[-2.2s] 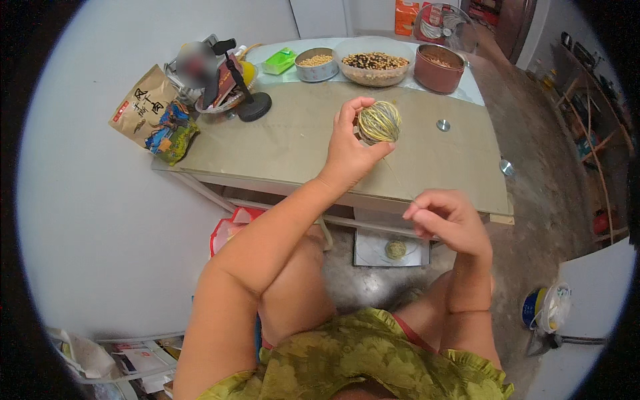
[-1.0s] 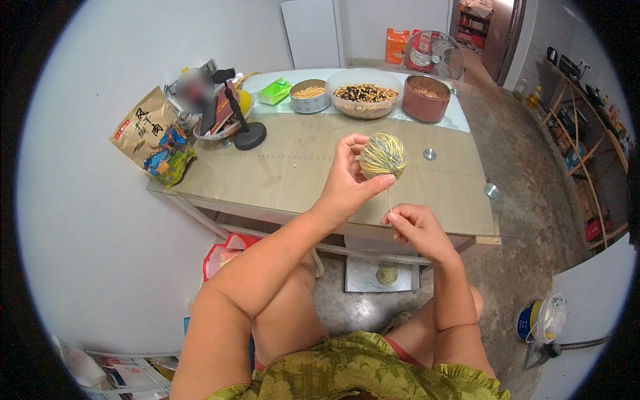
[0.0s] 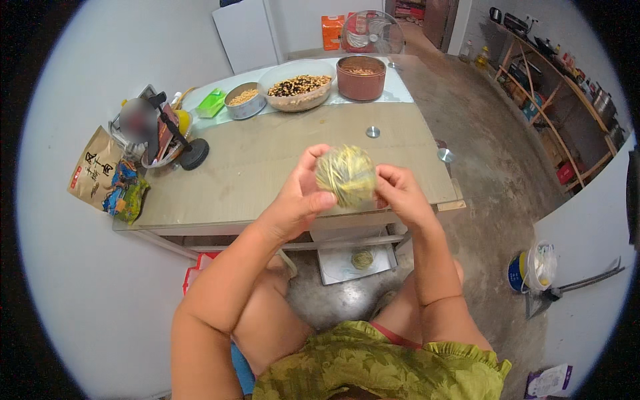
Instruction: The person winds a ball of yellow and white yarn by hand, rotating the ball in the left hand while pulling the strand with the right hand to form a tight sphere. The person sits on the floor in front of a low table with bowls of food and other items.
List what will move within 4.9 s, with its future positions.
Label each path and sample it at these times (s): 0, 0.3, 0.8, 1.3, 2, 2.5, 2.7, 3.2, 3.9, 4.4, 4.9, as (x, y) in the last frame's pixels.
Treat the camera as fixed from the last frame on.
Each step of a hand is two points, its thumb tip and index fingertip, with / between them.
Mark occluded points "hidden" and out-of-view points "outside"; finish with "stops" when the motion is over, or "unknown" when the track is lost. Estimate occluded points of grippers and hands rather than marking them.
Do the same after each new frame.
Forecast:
yellow and grey yarn ball: (345, 177) (315, 142) (342, 187) (368, 201) (317, 159) (366, 218) (362, 189) (317, 155) (365, 223) (322, 156) (352, 195)
left hand: (335, 196)/(333, 146) (325, 161)/(297, 125) (346, 211)/(344, 167) (355, 232)/(366, 167) (329, 179)/(305, 140) (358, 233)/(365, 196) (356, 210)/(354, 165) (331, 176)/(305, 138) (353, 241)/(372, 198) (334, 175)/(306, 140) (354, 212)/(351, 176)
right hand: (370, 176)/(365, 185) (340, 214)/(343, 224) (399, 209)/(391, 214) (378, 163)/(371, 172) (342, 225)/(342, 230) (388, 160)/(381, 168) (370, 169)/(364, 175) (338, 218)/(338, 227) (380, 163)/(375, 171) (337, 206)/(339, 215) (386, 170)/(379, 177)

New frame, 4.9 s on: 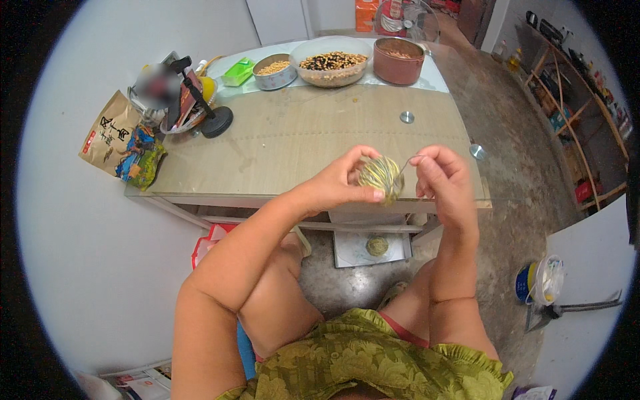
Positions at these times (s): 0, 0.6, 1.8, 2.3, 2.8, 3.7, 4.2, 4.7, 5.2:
yellow and grey yarn ball: (381, 179) (367, 143) (374, 154) (355, 150) (390, 192) (362, 158) (360, 118) (332, 106) (398, 183)
left hand: (382, 197)/(381, 160) (370, 157)/(354, 119) (376, 175)/(367, 127) (366, 172)/(351, 131) (382, 212)/(394, 163) (371, 177)/(363, 138) (358, 130)/(349, 98) (356, 117)/(323, 93) (391, 182)/(403, 163)
right hand: (421, 158)/(412, 164) (375, 173)/(366, 180) (386, 168)/(377, 176) (381, 208)/(378, 212) (409, 153)/(402, 160) (417, 168)/(411, 173) (401, 146)/(394, 156) (390, 182)/(395, 187) (436, 145)/(428, 153)

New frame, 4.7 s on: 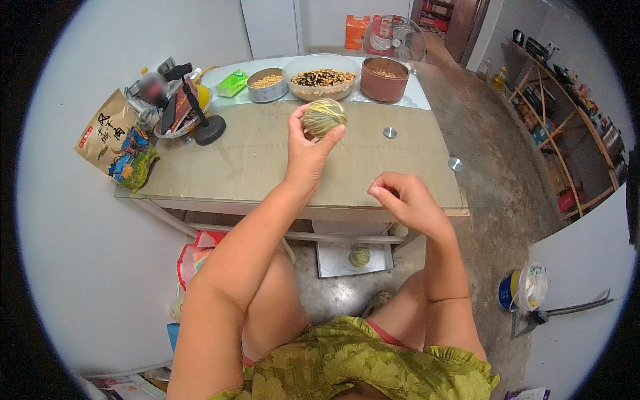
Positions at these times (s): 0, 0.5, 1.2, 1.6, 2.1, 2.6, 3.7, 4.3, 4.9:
yellow and grey yarn ball: (324, 119) (382, 191) (349, 129) (362, 159) (391, 177) (333, 124) (381, 158) (345, 140) (384, 196)
left hand: (345, 130)/(316, 106) (376, 188)/(387, 173) (359, 140)/(337, 115) (368, 174)/(363, 142) (375, 178)/(391, 154) (348, 137)/(321, 114) (382, 176)/(375, 131) (361, 156)/(338, 126) (381, 200)/(389, 180)
right hand: (375, 189)/(379, 194) (417, 156)/(410, 163) (368, 189)/(367, 196) (397, 177)/(389, 183) (408, 150)/(399, 156) (365, 183)/(362, 192) (393, 155)/(389, 161) (357, 200)/(363, 208) (414, 144)/(406, 152)

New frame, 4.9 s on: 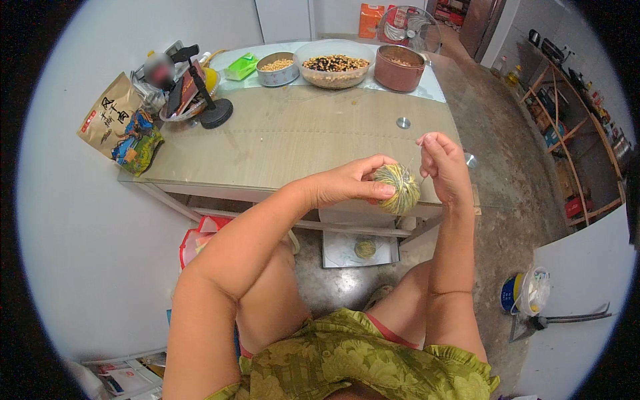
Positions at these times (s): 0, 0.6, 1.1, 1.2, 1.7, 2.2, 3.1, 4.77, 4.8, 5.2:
yellow and grey yarn ball: (395, 189) (365, 127) (361, 144) (370, 155) (404, 177) (357, 120) (393, 199) (391, 188) (393, 185) (358, 128)
left hand: (392, 193)/(400, 172) (370, 140)/(352, 111) (373, 160)/(358, 128) (380, 166)/(370, 139) (392, 182)/(401, 153) (368, 133)/(343, 102) (386, 205)/(403, 173) (385, 200)/(401, 160) (384, 197)/(400, 157) (365, 141)/(347, 112)
right hand: (429, 136)/(419, 144) (374, 167)/(369, 177) (408, 166)/(400, 176) (431, 150)/(420, 159) (415, 142)/(407, 150) (379, 162)/(374, 173) (441, 131)/(430, 139) (408, 147)/(403, 155) (406, 147)/(400, 155) (381, 152)/(372, 164)

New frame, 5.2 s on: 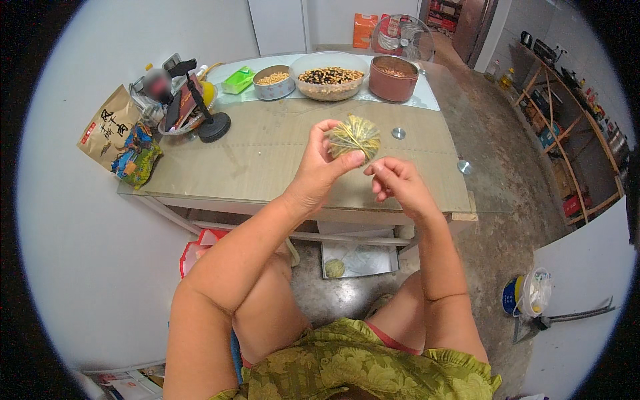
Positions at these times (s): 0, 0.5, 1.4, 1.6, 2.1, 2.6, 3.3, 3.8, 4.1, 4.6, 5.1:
yellow and grey yarn ball: (353, 141) (326, 137) (347, 137) (326, 127) (332, 139) (379, 192) (304, 116) (361, 184) (376, 222) (323, 124) (315, 132)
left hand: (360, 154)/(342, 125) (338, 153)/(319, 120) (344, 143)/(338, 116) (334, 133)/(316, 114) (340, 153)/(323, 117) (366, 191)/(385, 172) (324, 130)/(287, 101) (369, 193)/(369, 171) (368, 230)/(393, 202) (329, 134)/(308, 113) (326, 146)/(304, 112)
right hand: (376, 163)/(368, 176) (376, 194)/(371, 206) (385, 160)/(379, 171) (374, 170)/(367, 181) (375, 195)/(374, 205) (397, 164)/(393, 174) (359, 201)/(358, 217) (450, 148)/(436, 153) (426, 143)/(417, 152) (377, 164)/(371, 177) (361, 208)/(362, 221)

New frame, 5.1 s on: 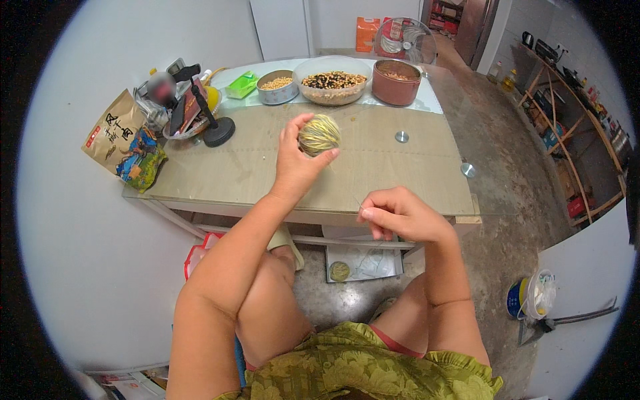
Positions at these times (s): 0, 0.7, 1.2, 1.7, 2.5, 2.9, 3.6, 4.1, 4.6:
yellow and grey yarn ball: (319, 136) (379, 206) (325, 129) (348, 169) (352, 144) (336, 143) (383, 207) (338, 137) (336, 155)
left hand: (330, 150)/(308, 117) (368, 219)/(389, 176) (334, 139)/(309, 113) (352, 188)/(348, 150) (339, 147)/(349, 125) (354, 159)/(323, 122) (372, 209)/(392, 182) (344, 148)/(325, 121) (352, 172)/(336, 137)
right hand: (365, 212)/(366, 224) (411, 152)/(403, 163) (366, 180)/(363, 192) (366, 210)/(373, 220) (384, 168)/(380, 183) (359, 216)/(363, 222) (403, 160)/(400, 170) (362, 186)/(362, 199) (377, 203)/(377, 215)

